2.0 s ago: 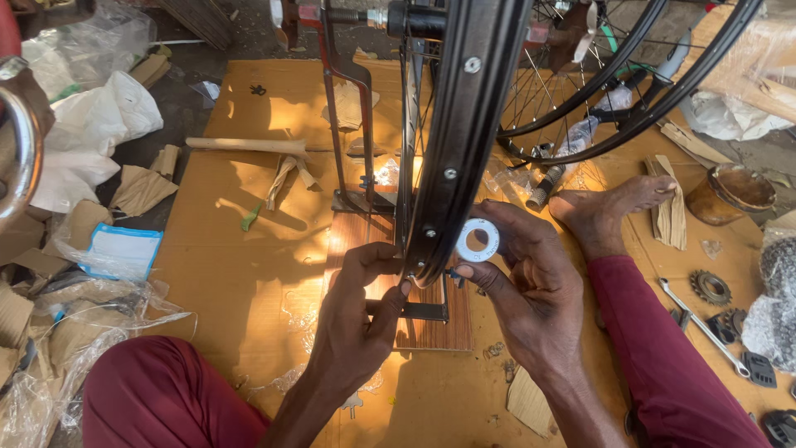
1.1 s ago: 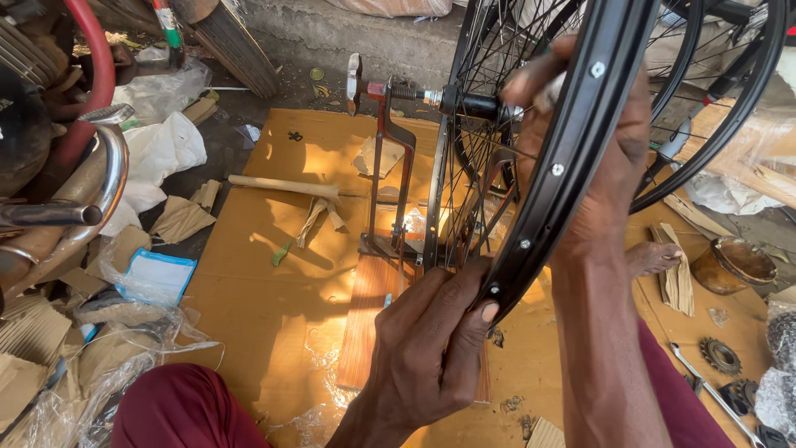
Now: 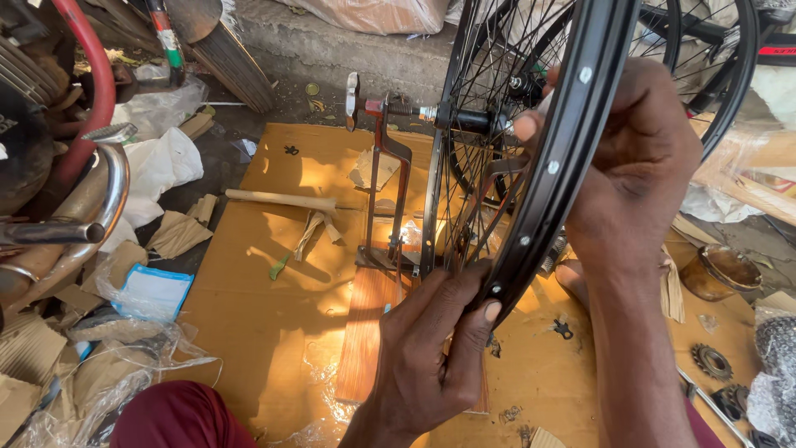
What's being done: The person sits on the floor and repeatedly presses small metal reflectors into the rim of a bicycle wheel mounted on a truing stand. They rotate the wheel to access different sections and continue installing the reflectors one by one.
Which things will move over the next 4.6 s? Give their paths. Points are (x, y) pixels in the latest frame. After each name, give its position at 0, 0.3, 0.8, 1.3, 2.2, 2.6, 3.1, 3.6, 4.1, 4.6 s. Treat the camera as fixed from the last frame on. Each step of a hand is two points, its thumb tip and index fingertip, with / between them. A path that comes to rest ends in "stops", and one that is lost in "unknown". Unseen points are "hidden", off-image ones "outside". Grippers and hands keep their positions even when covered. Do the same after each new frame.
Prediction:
round silver spoke wrench: (545, 106) (545, 104) (546, 101) (551, 90) (530, 122) (538, 132) (532, 126) (525, 131) (529, 130) (533, 128)
left hand: (490, 299)/(490, 260) (491, 300)/(492, 269) (494, 299)/(496, 281) (489, 301)/(496, 281) (503, 284)/(500, 284) (505, 291)/(491, 305) (494, 291)/(480, 307) (501, 284)/(487, 298) (516, 266)/(477, 232) (501, 278)/(501, 253)
right hand: (532, 116)/(577, 109) (559, 125)/(570, 87) (564, 111)/(588, 80) (519, 113)/(585, 122) (532, 149)/(528, 127) (543, 146)/(571, 110) (505, 153)/(541, 133) (509, 142)/(515, 112) (559, 175)/(562, 155) (554, 102)/(579, 88)

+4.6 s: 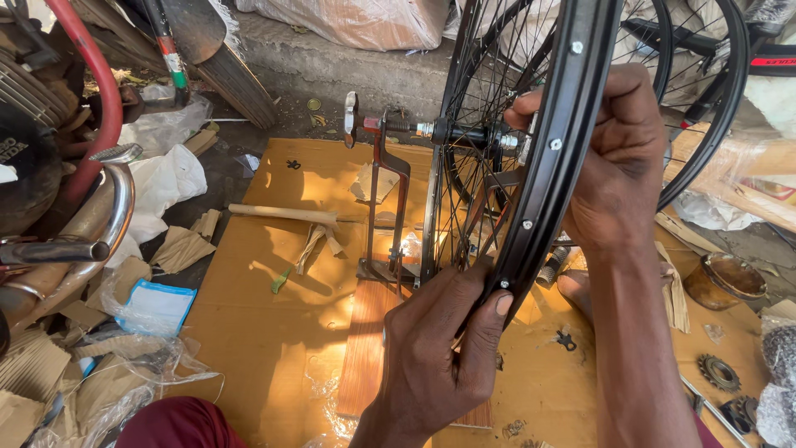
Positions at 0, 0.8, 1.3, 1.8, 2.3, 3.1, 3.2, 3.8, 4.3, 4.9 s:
black spoked bicycle wheel: (545, 162) (547, 166) (545, 176) (536, 184) (543, 165) (539, 181) (540, 183) (533, 183) (529, 201) (515, 240)
round silver spoke wrench: (527, 143) (532, 128) (535, 142) (530, 123) (526, 142) (519, 172) (514, 176) (519, 137) (589, 158) (518, 385)
left hand: (498, 291)/(498, 267) (502, 287)/(502, 270) (501, 294)/(503, 268) (495, 290)/(496, 270) (519, 275)/(497, 237) (500, 290)/(491, 297) (500, 293)/(494, 299) (504, 281)/(496, 290) (485, 301)/(478, 306) (437, 277)/(448, 273)
right hand: (547, 117)/(570, 104) (566, 109)/(528, 124) (529, 162)/(531, 115) (500, 132)/(573, 156) (569, 137)/(589, 129) (505, 180)/(521, 148) (494, 198)/(539, 165) (528, 149)/(545, 132) (559, 177)/(582, 187) (508, 394)/(515, 395)

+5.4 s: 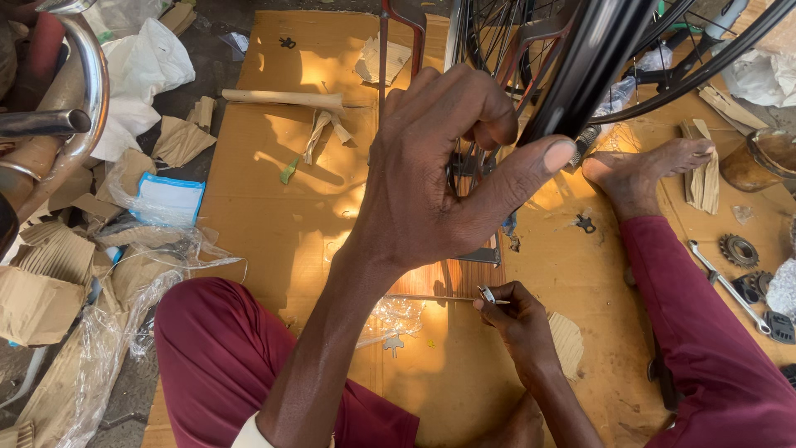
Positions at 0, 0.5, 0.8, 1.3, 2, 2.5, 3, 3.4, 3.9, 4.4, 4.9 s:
black spoked bicycle wheel: (572, 75) (582, 71) (577, 76) (540, 104) (508, 115) (510, 117) (510, 118) (505, 125) (504, 119) (479, 118) (443, 115)
round silver spoke wrench: (488, 295) (478, 302) (478, 303) (465, 310) (480, 289) (524, 242) (521, 254) (514, 259) (517, 256) (510, 252) (536, 231)
left hand: (563, 163)/(499, 155) (570, 147)/(508, 158) (570, 151)/(509, 161) (525, 163)/(482, 179) (504, 174)/(471, 175) (506, 178)/(468, 184) (507, 182)/(473, 185) (500, 196)/(478, 204) (483, 215)/(460, 198) (455, 224)/(436, 218) (444, 245)/(435, 220)
right hand: (479, 302)/(486, 303) (472, 309)/(478, 309) (469, 310)/(474, 312) (457, 315)/(465, 318) (471, 292)/(472, 300) (538, 239)/(515, 250) (536, 254)/(515, 266) (528, 258)/(508, 268) (523, 261)/(507, 269) (503, 266)/(508, 260) (520, 249)/(550, 212)

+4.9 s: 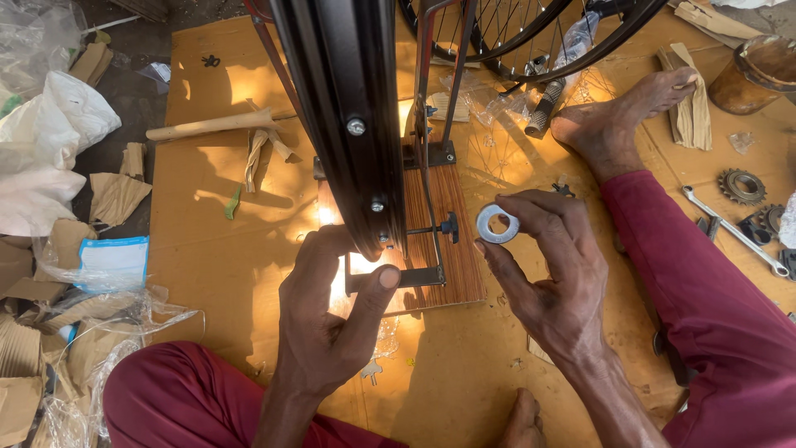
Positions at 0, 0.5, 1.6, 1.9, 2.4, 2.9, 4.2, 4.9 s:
black spoked bicycle wheel: (357, 124) (361, 120) outside outside outside outside outside outside
round silver spoke wrench: (498, 224) (480, 220) outside outside outside outside outside hidden
left hand: (388, 271)/(377, 241) (392, 258)/(381, 234) outside outside outside (347, 123)/(331, 48) (439, 148)/(342, 41) outside
right hand: (486, 246)/(507, 203) (472, 245)/(506, 187) outside outside outside outside outside outside

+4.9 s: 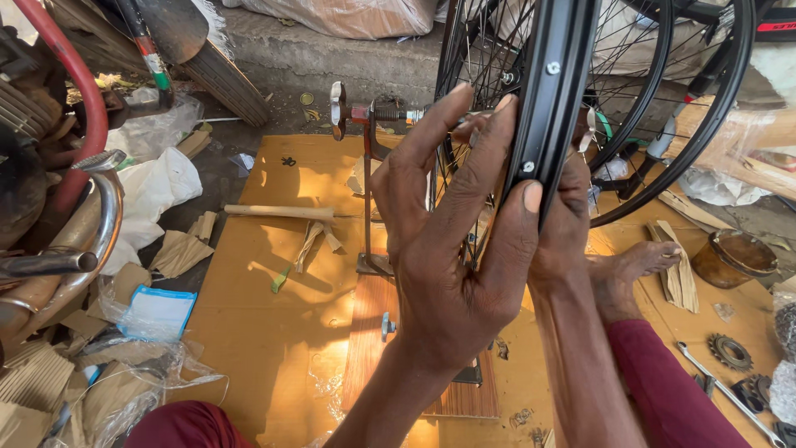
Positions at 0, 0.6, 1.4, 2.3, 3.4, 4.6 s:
black spoked bicycle wheel: (531, 149) (533, 151) (544, 168) (540, 150) (542, 211) (466, 251)
round silver spoke wrench: hidden hidden hidden hidden (593, 157) (506, 384)
left hand: (523, 187)/(502, 116) (526, 191)/(507, 126) (538, 139)/(514, 67) (529, 179)/(511, 102) (532, 164)/(533, 128) (463, 315)/(435, 306)
right hand: (538, 158)/(513, 139) (512, 166)/(512, 112) (534, 106)/(552, 119) (525, 148)/(516, 107) (580, 183)/(587, 182) (502, 388)/(504, 391)

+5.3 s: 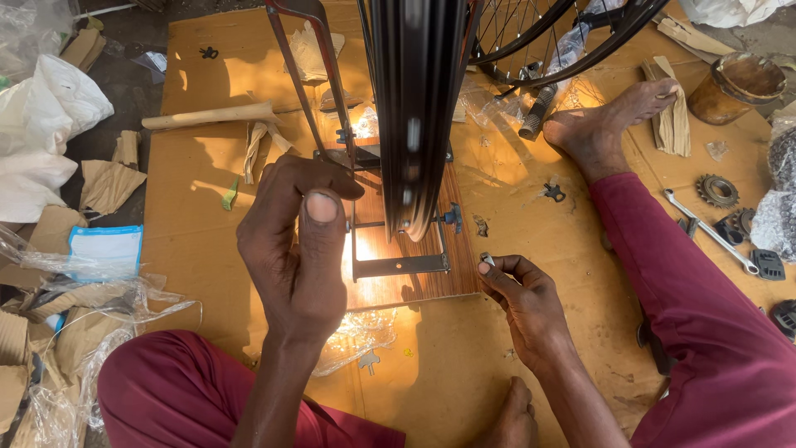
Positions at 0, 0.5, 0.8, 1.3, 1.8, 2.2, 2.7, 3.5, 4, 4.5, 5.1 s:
black spoked bicycle wheel: (413, 112) (410, 115) (415, 115) (412, 114) (410, 114) (399, 114) (377, 107) (353, 112) (407, 75) outside outside
round silver spoke wrench: (488, 260) (484, 263) (482, 264) (480, 266) (479, 267) (476, 268) (474, 271) (491, 215) (455, 160) outside hidden
left hand: (330, 186)/(350, 189) (416, 210)/(396, 198) (418, 209)/(396, 205) (414, 221)/(397, 228) (404, 198)/(393, 180) (403, 239)/(394, 233) (392, 234)/(393, 219) (392, 249)/(379, 225) (408, 228)/(394, 199) outside outside
right hand: (483, 266)/(486, 270) (479, 268)/(480, 274) (478, 268)/(479, 276) (474, 272)/(477, 277) (475, 272)/(476, 278) (471, 274)/(473, 280) (470, 277)/(472, 281) (476, 242)/(519, 196) (448, 197)/(459, 135) outside outside

